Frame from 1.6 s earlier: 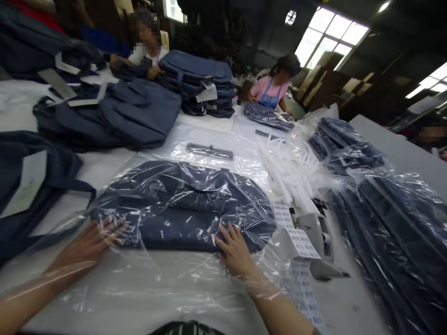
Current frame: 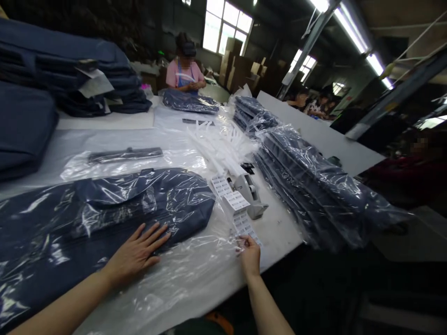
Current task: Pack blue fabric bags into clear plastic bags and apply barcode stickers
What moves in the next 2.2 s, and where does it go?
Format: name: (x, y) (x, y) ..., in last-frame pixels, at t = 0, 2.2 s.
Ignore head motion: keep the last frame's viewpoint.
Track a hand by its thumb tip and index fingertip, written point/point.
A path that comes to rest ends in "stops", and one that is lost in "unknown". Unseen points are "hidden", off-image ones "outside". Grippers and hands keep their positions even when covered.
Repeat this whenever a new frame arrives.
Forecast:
blue fabric bag in clear plastic: (98, 228) (122, 253)
left hand: (160, 259)/(170, 236) outside
right hand: (236, 238)/(238, 237) (238, 223)/(239, 233)

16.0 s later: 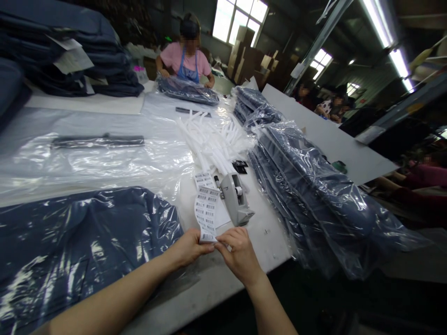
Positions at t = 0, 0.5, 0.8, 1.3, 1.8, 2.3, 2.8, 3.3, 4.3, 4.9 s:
blue fabric bag in clear plastic: (80, 253) (80, 253) (80, 253) (80, 253) (80, 253) (80, 253) (80, 253) (80, 253) outside outside
barcode sticker sheet: (206, 209) (206, 213) (210, 222) (211, 212) (212, 215) (210, 201) stops
small barcode sticker: hidden hidden hidden (220, 226) (251, 225) (198, 245) outside outside outside outside
left hand: (217, 248)/(220, 246) (212, 253)/(216, 251) (218, 250)/(218, 244) (212, 226)/(216, 232) (219, 231)/(218, 231) (183, 250)/(182, 263) outside outside outside outside
right hand: (216, 243)/(216, 241) (217, 241)/(216, 247) (226, 230)/(223, 238) (228, 236)/(223, 234) (251, 233)/(249, 232) (199, 258)/(192, 259) (38, 293)/(60, 274) outside (2, 257)/(3, 266) (18, 255)/(16, 264)

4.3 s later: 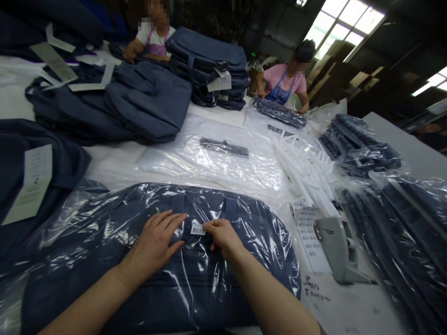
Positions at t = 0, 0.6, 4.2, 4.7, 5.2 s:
blue fabric bag with handles: (31, 186) (31, 186) (31, 186) outside (33, 271)
white folding hang tag: (31, 183) (31, 183) (31, 183) (54, 178) (71, 166)
left hand: (179, 238)/(186, 216) (189, 242)/(198, 229) outside outside outside

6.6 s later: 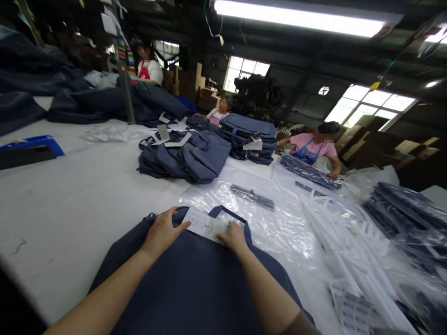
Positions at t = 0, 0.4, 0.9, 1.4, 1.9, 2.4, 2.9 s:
white folding hang tag: (205, 224) (209, 237) (205, 243) (199, 237) (204, 236) (189, 238) (192, 239)
black hang tag: hidden hidden hidden (202, 236) (210, 246) (217, 238) (215, 232)
left hand: (187, 222)/(176, 208) (198, 238)/(204, 236) (190, 256)/(203, 251) (200, 232)/(200, 230) (208, 244)/(203, 230) (178, 253)/(191, 240) (182, 255)/(193, 241)
right hand: (219, 236)/(225, 224) (211, 241)/(213, 232) (208, 246)/(209, 246) (200, 242)/(198, 236) (205, 244)/(204, 238) (230, 246)/(220, 243) (219, 248)/(217, 238)

